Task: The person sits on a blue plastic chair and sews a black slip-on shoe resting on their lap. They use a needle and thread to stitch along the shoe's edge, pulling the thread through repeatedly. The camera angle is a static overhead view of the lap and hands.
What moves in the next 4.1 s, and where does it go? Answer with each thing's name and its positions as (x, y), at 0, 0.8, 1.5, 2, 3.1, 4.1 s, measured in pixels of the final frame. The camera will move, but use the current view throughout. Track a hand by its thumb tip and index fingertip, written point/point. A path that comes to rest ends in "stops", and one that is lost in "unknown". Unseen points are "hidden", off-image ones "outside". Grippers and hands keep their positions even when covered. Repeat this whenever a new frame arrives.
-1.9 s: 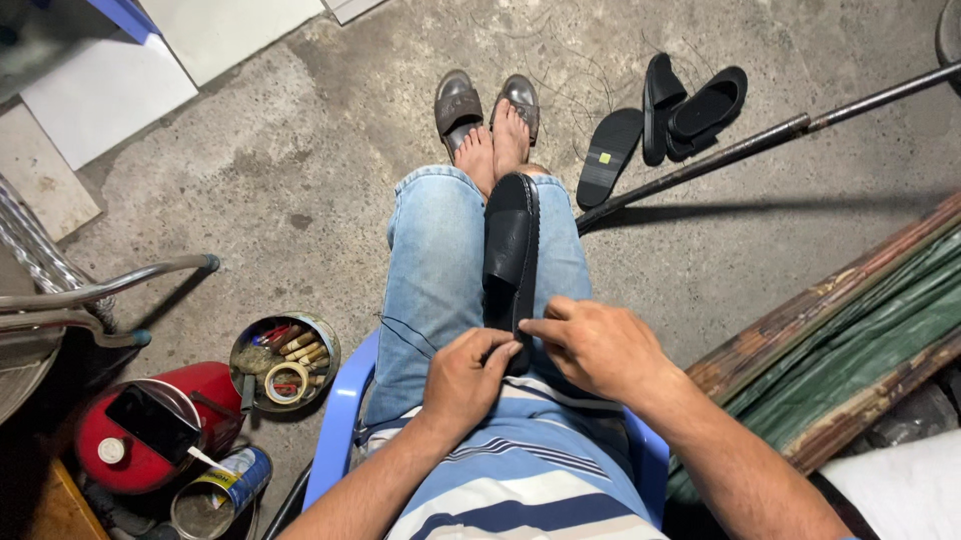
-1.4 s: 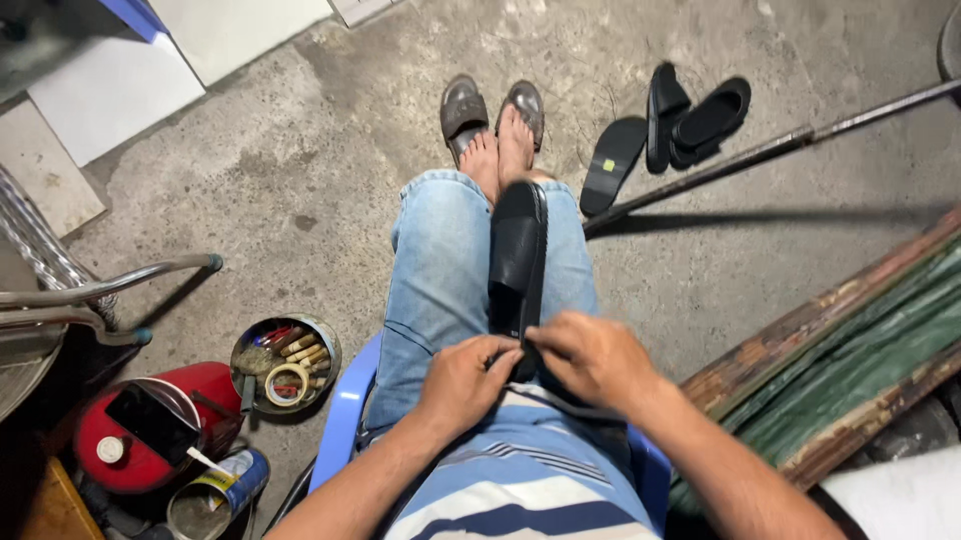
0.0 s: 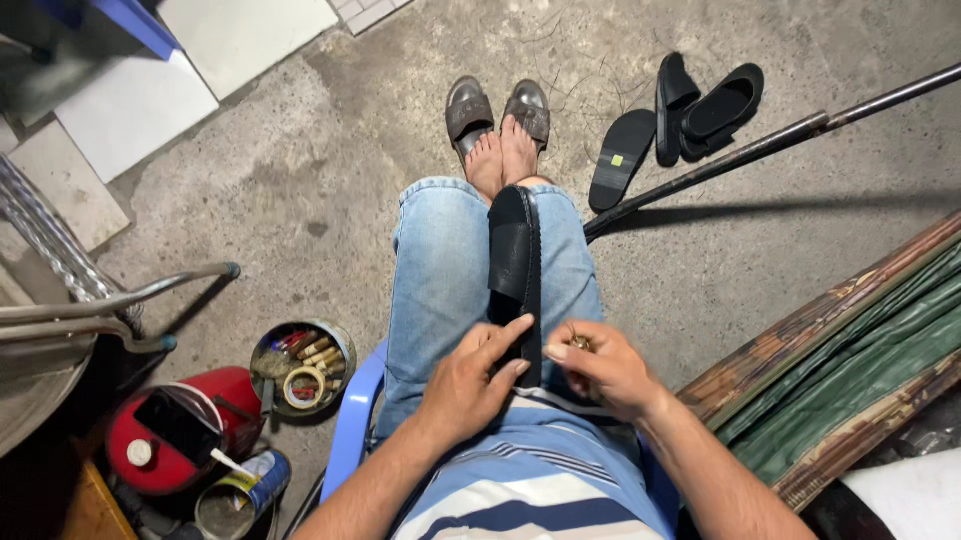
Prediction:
wooden-handled stitching awl: (580, 343) (724, 291) (580, 340) (569, 327) (553, 340) (544, 339)
black sewing thread: (544, 349) (517, 347) (538, 342) (523, 324) (423, 333) (414, 334)
left hand: (522, 367)/(529, 321) (493, 359)/(502, 346) (524, 368)/(522, 333) (509, 354)/(510, 364) (529, 349)/(527, 342) (509, 348)/(504, 325)
right hand: (553, 351)/(552, 355) (732, 245)/(731, 242) (552, 341)/(545, 336) (554, 342)/(539, 318) (558, 349)/(540, 337) (544, 349)/(531, 336)

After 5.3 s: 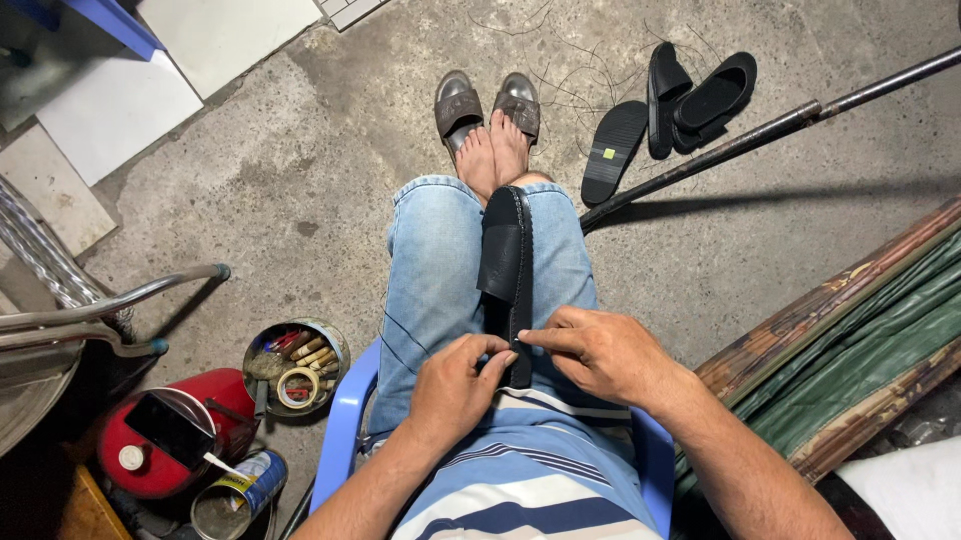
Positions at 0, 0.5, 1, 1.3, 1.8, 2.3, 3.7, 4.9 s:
wooden-handled stitching awl: (536, 347) (532, 341) (530, 341) (528, 341) (537, 349) (571, 335) (619, 330) (559, 351)
black sewing thread: (408, 336) (406, 339) (498, 333) (497, 335) (515, 333) (534, 332) (501, 337) (528, 352)
left hand: (509, 354)/(506, 350) (513, 352)/(514, 350) (485, 354)/(487, 352) (489, 337)/(492, 320) (501, 347)/(524, 317) (513, 356)/(521, 316) (471, 330)/(483, 331) (517, 371)/(521, 322)
right hand: (552, 354)/(528, 341) (534, 352)/(524, 339) (529, 351)/(517, 335) (529, 350)/(515, 335) (552, 367)/(523, 344) (538, 336)/(537, 327) (609, 290)/(608, 267) (535, 357)/(538, 355)

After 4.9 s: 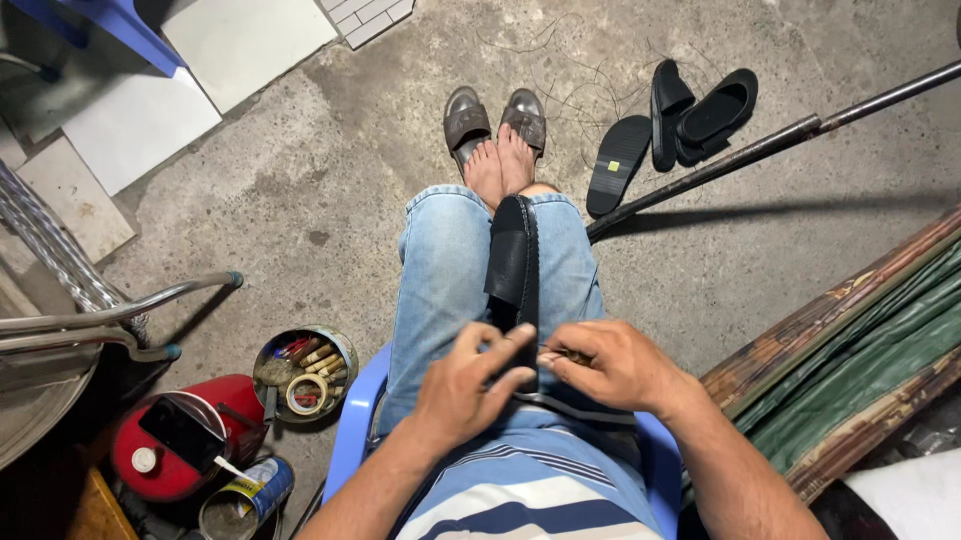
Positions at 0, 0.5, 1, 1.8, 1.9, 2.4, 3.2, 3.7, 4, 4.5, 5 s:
wooden-handled stitching awl: (568, 355) (547, 343) (545, 345) (540, 343) (542, 344) (602, 344) (586, 341) (578, 335) (575, 329) (555, 350) (713, 286)
black sewing thread: (538, 357) (443, 328) (417, 340) (405, 332) (409, 338) (558, 335) (547, 337) (542, 335) (539, 331) (499, 352) (513, 346)
left hand: (526, 375)/(531, 328) (386, 325)/(393, 290) (519, 357)/(519, 352) (499, 352)/(504, 356) (516, 356)/(523, 349) (513, 343)/(538, 318) (522, 341)/(531, 319) (531, 339)/(536, 329) (529, 337)/(534, 328) (497, 366)/(497, 337) (484, 361)/(496, 358)
right hand: (544, 362)/(547, 360) (550, 349)/(531, 337) (556, 356)/(533, 343) (543, 350)/(529, 339) (542, 351)/(529, 339) (612, 359)/(580, 333) (553, 348)/(557, 328) (552, 339)/(551, 319) (542, 327)/(541, 321) (527, 352)/(511, 347) (690, 268)/(720, 249)

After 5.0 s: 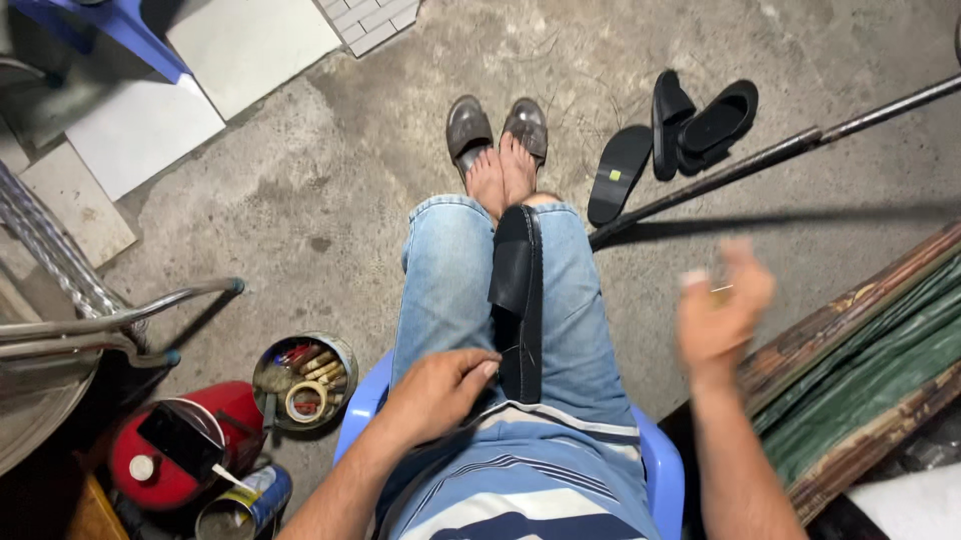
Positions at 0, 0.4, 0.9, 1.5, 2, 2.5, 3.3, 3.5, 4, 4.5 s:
wooden-handled stitching awl: (721, 291) (576, 338) (575, 343) (552, 339) (550, 343) (542, 336) (548, 355) (611, 350) (629, 331) (587, 359)
black sewing thread: (518, 349) (533, 343) (540, 337) (446, 333) (430, 327) (426, 323) (539, 337) (569, 341) (569, 344) (531, 347)
left hand: (489, 365)/(501, 361) (476, 386)/(483, 412) (508, 365)/(519, 332) (359, 309)/(363, 295) (528, 350)/(525, 345) (524, 348)/(530, 343) (509, 364)/(536, 328) (520, 346)/(542, 315) (523, 375)/(514, 330) (506, 374)/(504, 334)
right hand: (698, 273)/(729, 254) (556, 338)/(551, 335) (556, 344)/(555, 343) (561, 351)/(542, 335) (566, 357)/(537, 340) (550, 347)/(540, 337) (549, 366)/(531, 346) (631, 370)/(595, 339) (602, 323)/(591, 322) (556, 363)/(561, 373)

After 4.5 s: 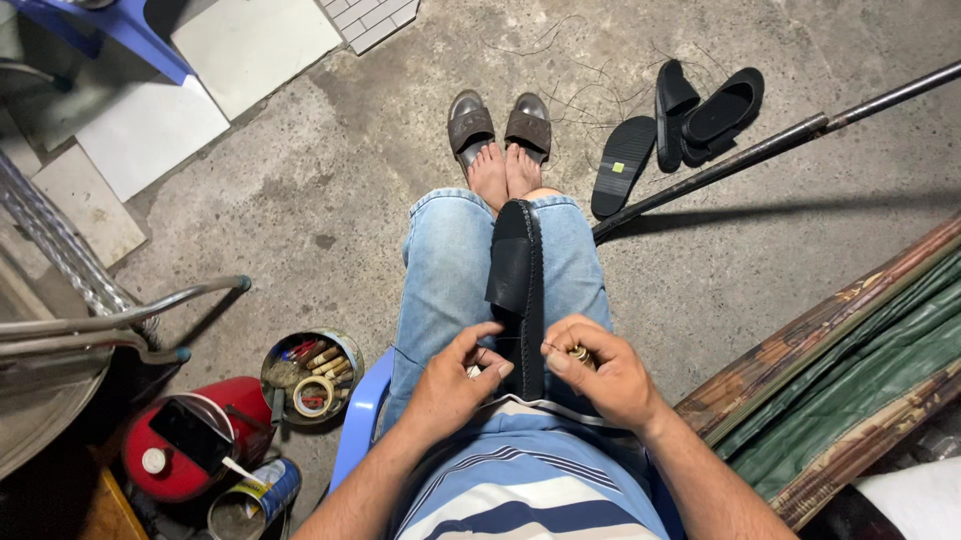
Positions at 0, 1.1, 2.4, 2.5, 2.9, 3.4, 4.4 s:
wooden-handled stitching awl: (580, 353) (570, 330) (547, 338) (547, 338) (548, 338) (541, 331) (543, 342)
black sewing thread: (526, 342) (487, 358) (464, 348) (493, 343) (421, 352) (418, 348) hidden
left hand: (502, 370)/(500, 330) (387, 411)/(416, 433) (427, 310)/(428, 290) (509, 354)/(509, 329) (521, 346)/(523, 339) (525, 342)/(527, 335) (504, 345)/(533, 308)
right hand: (548, 357)/(554, 367) (547, 336)/(545, 333) (555, 345)/(534, 333) (557, 346)/(534, 334) (559, 354)/(535, 334) (548, 339)/(535, 328) (548, 356)/(532, 338)

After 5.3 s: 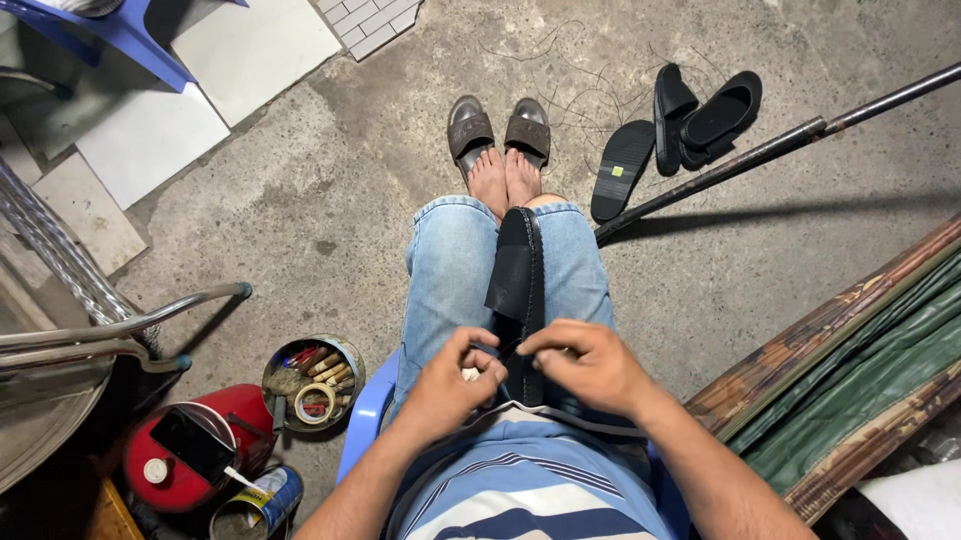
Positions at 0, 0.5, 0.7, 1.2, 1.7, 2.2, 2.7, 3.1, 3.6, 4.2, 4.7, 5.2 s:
wooden-handled stitching awl: (568, 353) (725, 274) (574, 334) (572, 340) (559, 359) (543, 336) (548, 336) (545, 333) (538, 329) (539, 338) (598, 333) (568, 344)
black sewing thread: (508, 354) (516, 343) (524, 344) (532, 338) (525, 363) (499, 340) (424, 342) (420, 343) (420, 338) (512, 333) (557, 326) (544, 339)
left hand: (498, 374)/(496, 345) (485, 355)/(497, 346) (490, 366)/(499, 364) (511, 353)/(518, 331) (515, 367)/(523, 360) (499, 353)/(503, 333) (521, 345)/(520, 338) (526, 345)/(527, 338) (522, 340)/(523, 332) (499, 340)/(511, 327) (510, 337)/(530, 303) (526, 355)/(523, 318)
right hand: (539, 355)/(520, 348) (700, 259)/(733, 225) (553, 335)/(544, 321) (550, 342)/(544, 335) (532, 370)/(530, 360) (554, 346)/(533, 331) (563, 349)/(539, 337) (560, 344)/(538, 332) (545, 337)/(530, 328) (539, 351)/(528, 339) (612, 357)/(581, 328) (557, 349)/(572, 295)

